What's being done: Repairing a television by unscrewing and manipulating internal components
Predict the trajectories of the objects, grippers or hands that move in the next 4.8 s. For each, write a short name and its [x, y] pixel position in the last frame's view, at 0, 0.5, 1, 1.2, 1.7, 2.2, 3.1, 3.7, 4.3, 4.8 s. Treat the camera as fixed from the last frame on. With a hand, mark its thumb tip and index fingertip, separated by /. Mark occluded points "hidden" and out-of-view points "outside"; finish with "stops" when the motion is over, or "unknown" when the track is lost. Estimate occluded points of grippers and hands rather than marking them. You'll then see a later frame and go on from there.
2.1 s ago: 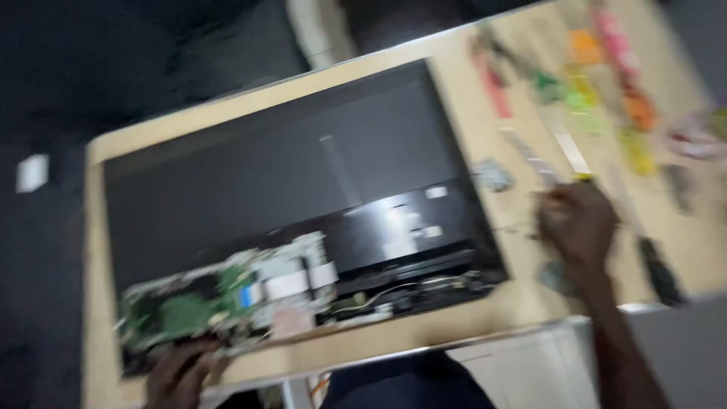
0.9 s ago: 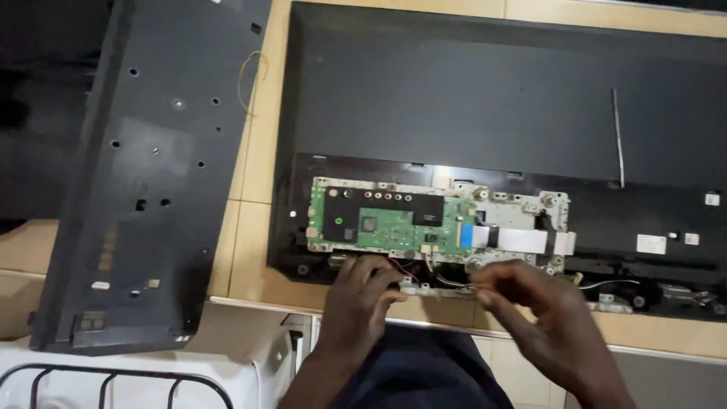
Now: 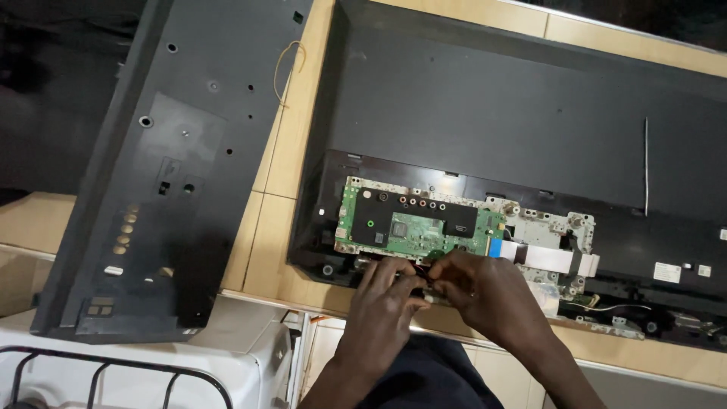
long metal bracket strip: [551, 318] [553, 318] [558, 323] [559, 322] [564, 321] [565, 319] [565, 324] [557, 325] [561, 323] [498, 309]
right hand: [441, 288]/[431, 279] [433, 288]/[436, 277] [429, 291]/[438, 278] [430, 285]/[444, 283] [427, 294]/[440, 284] [443, 284]/[447, 283] [432, 288]/[431, 277] [437, 290]/[443, 283] [446, 289]/[441, 287] [485, 292]/[482, 289]

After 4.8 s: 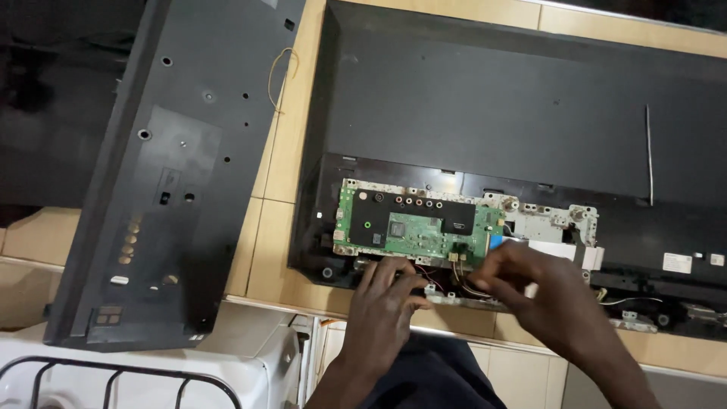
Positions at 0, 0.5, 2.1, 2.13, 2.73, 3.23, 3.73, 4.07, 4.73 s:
long screwdriver with black handle: hidden hidden [677, 352] [649, 342] [542, 297] [552, 304] [633, 314] [638, 313] [681, 356]
long metal bracket strip: [500, 307] [524, 315] [536, 312] [534, 311] [509, 312] [519, 311] [545, 318] stops
left hand: [418, 305]/[424, 286] [407, 298]/[407, 281] [438, 299]/[429, 288] [437, 299]/[429, 289] [425, 307]/[426, 290] [428, 307]/[425, 289] [448, 315]/[462, 281] [480, 301]/[494, 289] [504, 325]/[499, 305]
right hand: [486, 289]/[482, 287] outside outside outside [563, 300]/[572, 281] [576, 308]/[586, 286] [719, 327]/[693, 302] outside outside

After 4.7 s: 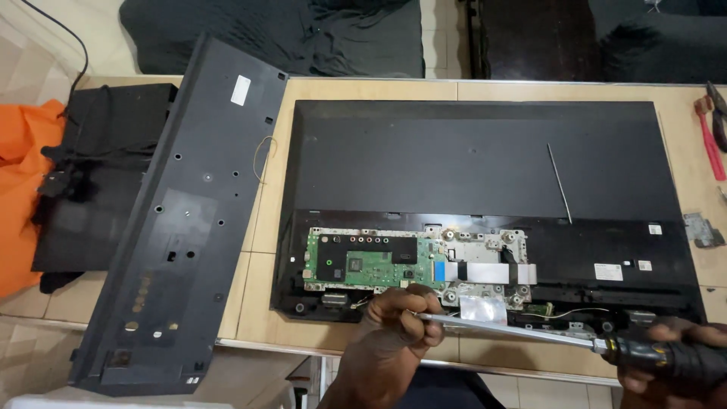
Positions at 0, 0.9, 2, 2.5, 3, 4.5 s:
long screwdriver with black handle: [602, 345] [600, 355] [581, 377] [554, 361] [521, 341] [442, 328]
long metal bracket strip: [488, 331] [488, 331] [488, 331] [488, 331] [479, 327] [442, 327]
small screw: [413, 314] [413, 313] [421, 306] [403, 291] hidden hidden
left hand: [420, 320]/[417, 305] [426, 317]/[417, 304] [441, 319]/[446, 309] [422, 306]/[426, 291] [380, 328]/[377, 300] [385, 323]/[383, 306]
right hand: [723, 374]/[701, 329] [715, 377]/[690, 346] [672, 383]/[631, 363] unknown

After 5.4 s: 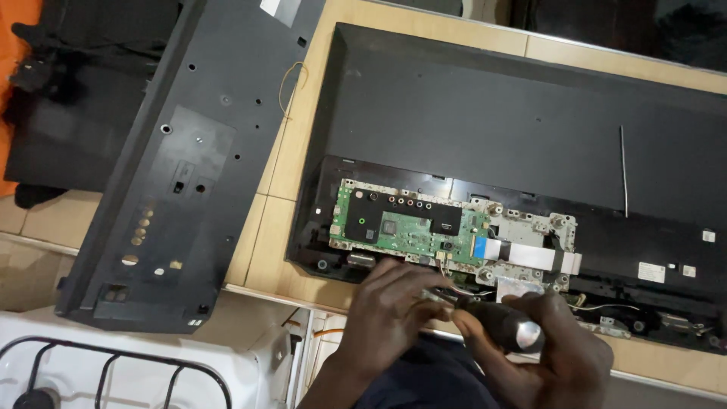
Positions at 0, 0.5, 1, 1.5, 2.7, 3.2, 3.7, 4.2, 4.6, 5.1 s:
long screwdriver with black handle: [479, 312] [478, 312] [460, 298] [446, 316] [452, 294] [454, 298] [455, 302] [456, 305] [474, 306] [458, 321]
long metal bracket strip: [568, 324] hidden hidden hidden hidden hidden [452, 312] [446, 302] [460, 304] [519, 315]
left hand: [446, 301]/[448, 279] [434, 302]/[465, 293] [430, 323]/[461, 277] [427, 337]/[457, 300] [422, 303]/[467, 282] [443, 309]/[452, 290] [422, 335]/[430, 288] [413, 292]/[414, 302] stops
right hand: [457, 318]/[505, 311] [476, 346]/[459, 304] [413, 301]/[476, 279] [429, 340]/[423, 276] [474, 340]/[460, 284] [457, 362]/[414, 296] [462, 323]/[457, 267] [496, 379]/[471, 330] [475, 331]/[503, 317] [475, 372]/[473, 336]

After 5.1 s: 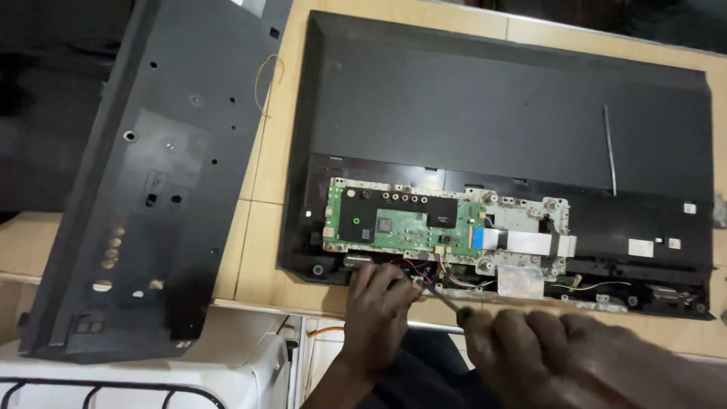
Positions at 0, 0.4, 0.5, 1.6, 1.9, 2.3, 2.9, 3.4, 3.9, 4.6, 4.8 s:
long screwdriver with black handle: [463, 316] [455, 297] [465, 305] [465, 288] [450, 288] [450, 292] [461, 293] [470, 294] [488, 293] [510, 291] [475, 299]
long metal bracket strip: [520, 301] [453, 296] [495, 294] [450, 291] [443, 292] [437, 293] [435, 289] [442, 293] [437, 292] [471, 293] [521, 294]
right hand: [486, 367]/[481, 329] [482, 360]/[480, 317] [481, 356]/[486, 323] [496, 347]/[490, 298] [469, 354]/[482, 313] [491, 343]/[479, 304] [490, 349]/[471, 300] [471, 327]/[494, 281] [485, 323]/[478, 290] [545, 337]/[519, 291] [492, 385]/[482, 310]

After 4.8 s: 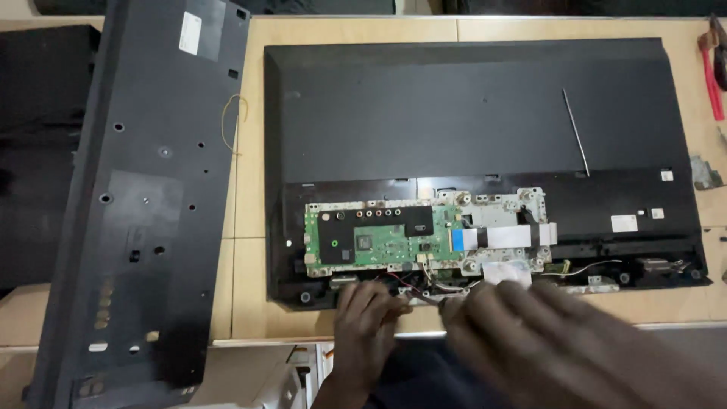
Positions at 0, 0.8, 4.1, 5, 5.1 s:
long screwdriver with black handle: [448, 307] hidden outside hidden hidden
left hand: [401, 302]/[403, 302] [409, 301]/[410, 297] [416, 311]/[410, 291] [413, 305]/[401, 297] [415, 304]/[400, 296]
right hand: [474, 390]/[453, 317] [437, 309]/[467, 298] outside [595, 297]/[592, 283] [598, 299]/[595, 286]

